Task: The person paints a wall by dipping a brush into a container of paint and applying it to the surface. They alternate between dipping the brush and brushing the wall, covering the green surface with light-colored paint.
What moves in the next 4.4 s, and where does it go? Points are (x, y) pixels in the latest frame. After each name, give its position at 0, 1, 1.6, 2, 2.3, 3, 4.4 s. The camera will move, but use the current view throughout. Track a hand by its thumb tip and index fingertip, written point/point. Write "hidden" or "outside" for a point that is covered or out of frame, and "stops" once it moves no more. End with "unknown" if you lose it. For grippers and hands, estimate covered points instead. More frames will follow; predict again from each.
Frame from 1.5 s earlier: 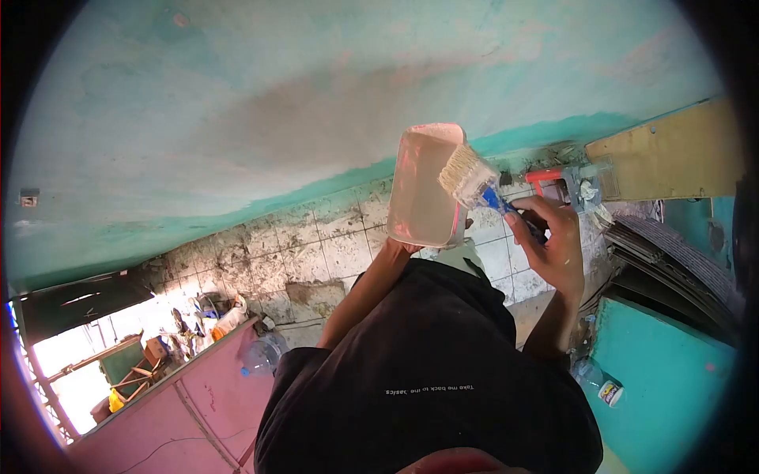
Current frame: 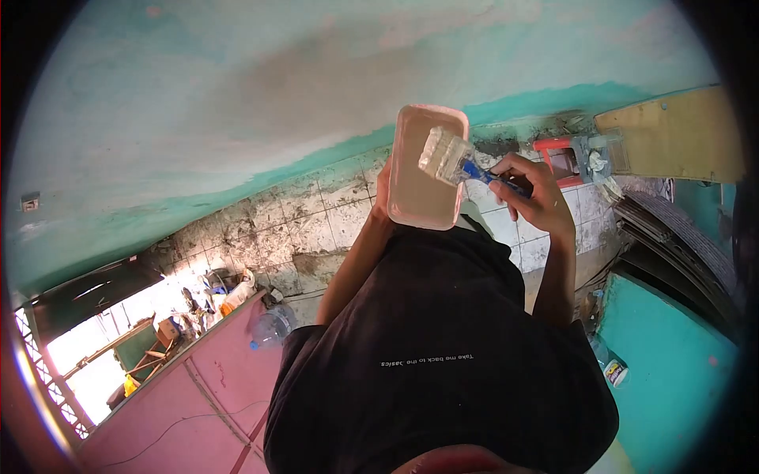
pink rectangular paint container: (428, 167) (547, 167) (573, 181) (579, 179) (579, 180) (571, 178) (498, 158)
paintbrush with blue handle: (467, 168) (570, 191) (601, 196) (593, 202) (600, 204) (602, 199) (592, 147)
left hand: (400, 150)/(431, 139) (526, 152)/(540, 144) (558, 163)/(569, 156) (558, 163)/(577, 159) (562, 167)/(575, 159) (547, 159)/(570, 157) (476, 149)/(495, 139)
right hand: (493, 186)/(497, 185) (582, 202)/(587, 192) (610, 204)/(614, 195) (602, 209)/(606, 201) (612, 213)/(613, 204) (613, 212)/(616, 203) (600, 168)/(598, 154)

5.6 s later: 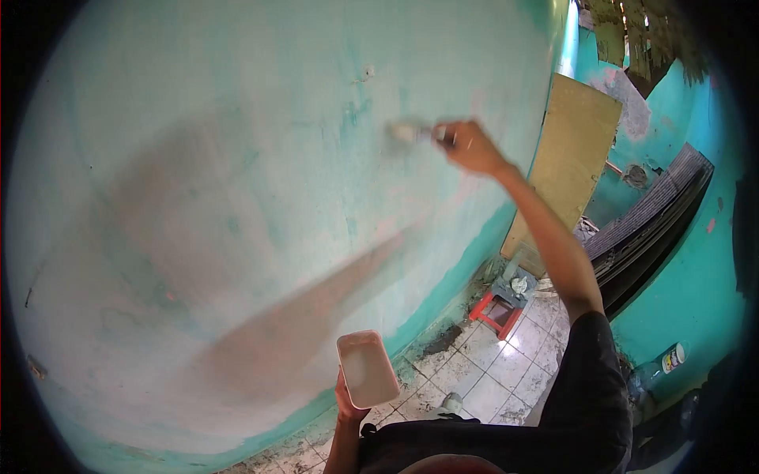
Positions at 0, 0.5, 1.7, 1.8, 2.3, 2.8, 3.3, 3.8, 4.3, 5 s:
pink rectangular paint container: (369, 370) (360, 370) (372, 367) (377, 366) (373, 368) (372, 367) (371, 367) (371, 368) (386, 358) (387, 357)
paintbrush with blue handle: (423, 133) (411, 216) (433, 93) (437, 29) (413, 223) (413, 110) (408, 171) (400, 273) (416, 177) (410, 194)
left hand: (342, 367)/(363, 357) (346, 372)/(351, 361) (347, 366)/(363, 356) (351, 363)/(367, 354) (348, 367)/(363, 357) (349, 365)/(364, 356) (362, 367)/(362, 355) (349, 371)/(362, 358) (377, 365)/(377, 351) (367, 365)/(378, 351)
right hand: (437, 140)/(432, 134) (419, 218)/(416, 207) (444, 111)/(441, 95) (442, 41)/(436, 24) (428, 227)/(418, 220) (419, 122)/(417, 112) (420, 173)/(417, 169) (406, 282)/(403, 272) (422, 191)/(420, 177) (422, 198)/(419, 193)

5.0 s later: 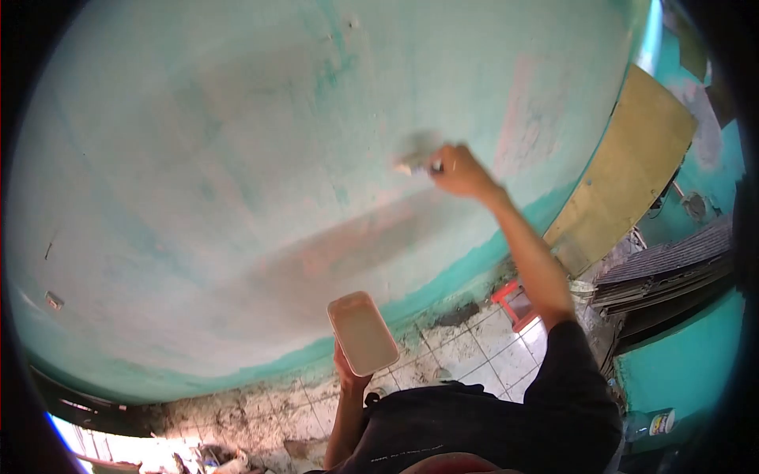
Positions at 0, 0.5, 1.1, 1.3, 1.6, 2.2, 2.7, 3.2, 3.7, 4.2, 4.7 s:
pink rectangular paint container: (363, 333) (355, 328) (331, 341) (333, 336) (332, 332) (342, 328) (344, 327) (349, 331) (370, 309) (393, 298) (419, 280)
paintbrush with blue handle: (419, 166) (399, 32) (393, 34) (390, 36) (409, 211) (412, 42) (451, 61) (410, 65) outside (453, 134) hidden
left hand: (341, 335)/(355, 324) (335, 331)/(351, 316) (311, 338)/(328, 327) (308, 330)/(328, 323) (311, 328)/(329, 321) (331, 335)/(339, 318) (317, 320)/(343, 313) (326, 327)/(344, 317) (343, 303)/(364, 295) (369, 293)/(388, 285) (399, 279)/(415, 268)
right hand: (430, 174)/(431, 167) (411, 48)/(410, 34) outside (403, 52)/(404, 45) (421, 204)/(417, 197) (419, 56)/(423, 46) (464, 77)/(459, 52) (422, 89)/(414, 66) outside (469, 137)/(461, 123) outside

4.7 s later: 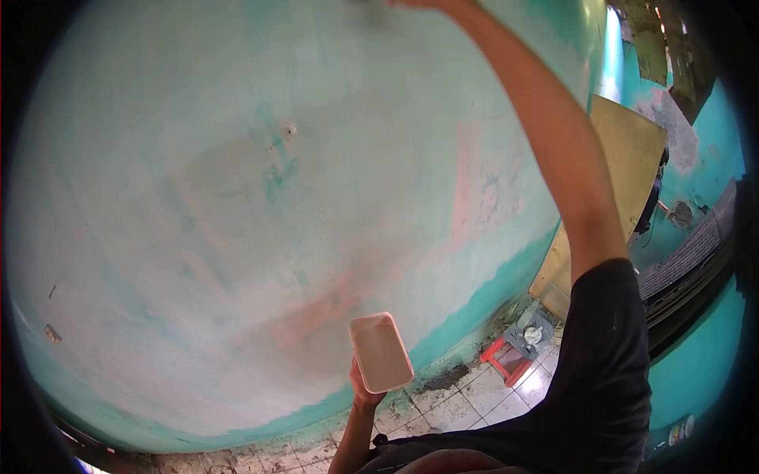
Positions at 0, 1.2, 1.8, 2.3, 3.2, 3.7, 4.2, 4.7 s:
pink rectangular paint container: (381, 352) (392, 380) (338, 412) (315, 423) (348, 412) (351, 417) (343, 411) (325, 406)
paintbrush with blue handle: hidden (396, 172) (383, 278) (376, 334) (377, 326) (382, 348) (376, 350) (361, 265)
left hand: (362, 352)/(376, 341) (362, 383)/(387, 367) (313, 411)/(332, 400) (293, 429)/(307, 416) (324, 416)/(342, 401) (328, 422)/(348, 404) (327, 418)/(342, 400) (304, 412)/(321, 392)
right hand: outside (406, 192)/(401, 176) (344, 91)/(340, 77) (387, 335)/(383, 332) (379, 336)/(381, 334) (380, 351)/(383, 352) (375, 362)/(379, 360) (363, 278)/(363, 281)

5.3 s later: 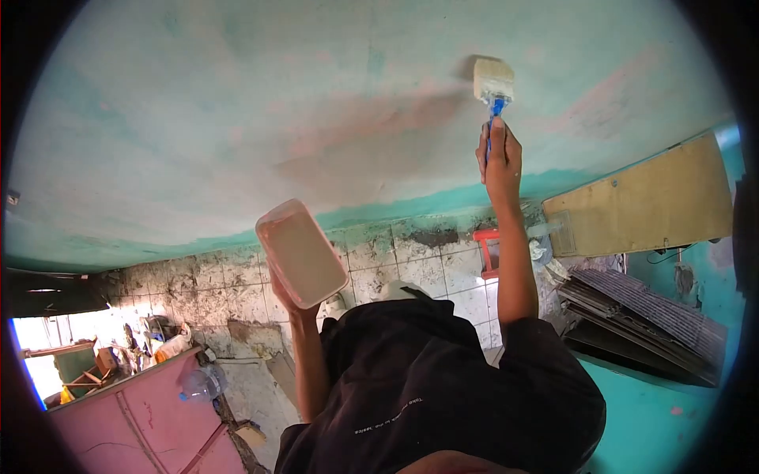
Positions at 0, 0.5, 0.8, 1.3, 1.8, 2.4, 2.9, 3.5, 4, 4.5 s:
pink rectangular paint container: (301, 254) (315, 244) (308, 249) (301, 275) (311, 293) (320, 293) (361, 288) (412, 283) (445, 274) (389, 267)
paintbrush with blue handle: (496, 103) (434, 149) (413, 176) (322, 290) (298, 317) (323, 319) (373, 316) (418, 310) (468, 305) (474, 265)
left hand: (270, 264)/(294, 233) (273, 247)/(304, 228) (279, 243)/(313, 230) (284, 265)/(306, 250) (275, 271)/(308, 266) (281, 268)/(323, 267) (322, 262)/(367, 265) (374, 256)/(408, 260) (412, 252)/(445, 251) (359, 264)/(386, 252)
right hand: (497, 119)/(481, 138) (436, 157)/(431, 167) (423, 201)/(415, 211) (338, 307)/(341, 290) (310, 327)/(318, 319) (338, 330)/(343, 320) (392, 330)/(399, 324) (431, 315)/(439, 309) (480, 309)/(484, 303) (482, 279)/(481, 281)

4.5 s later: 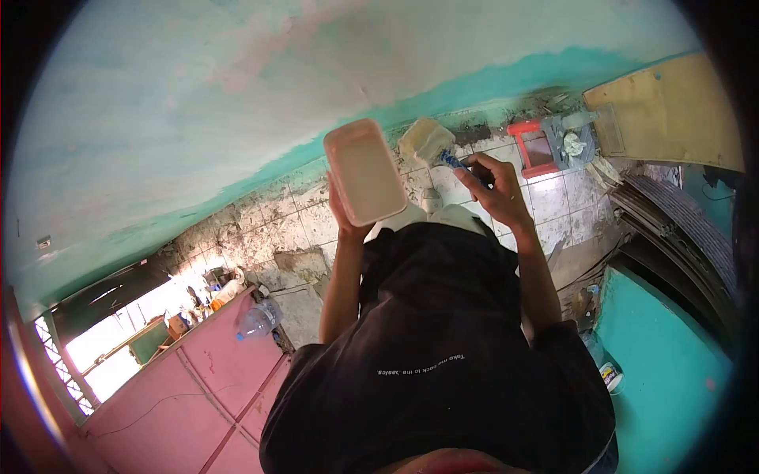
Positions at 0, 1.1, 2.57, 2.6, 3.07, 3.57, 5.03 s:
pink rectangular paint container: (365, 172) (312, 236) (338, 241) (339, 241) (338, 238) (347, 234) hidden
paintbrush with blue handle: (446, 156) (392, 58) (402, 19) (399, 29) (389, 41) (413, 88) (417, 54)
left hand: (329, 175)/(361, 156) (287, 245)/(309, 221) (316, 248)/(326, 236) (318, 249)/(328, 237) (316, 242)/(327, 232) (324, 239)/(333, 228) unknown
right hand: (457, 173)/(461, 176) (392, 69)/(401, 76) (388, 38)/(401, 40) (392, 49)/(404, 49) (387, 53)/(399, 65) (410, 99)/(418, 103) (404, 75)/(409, 87)

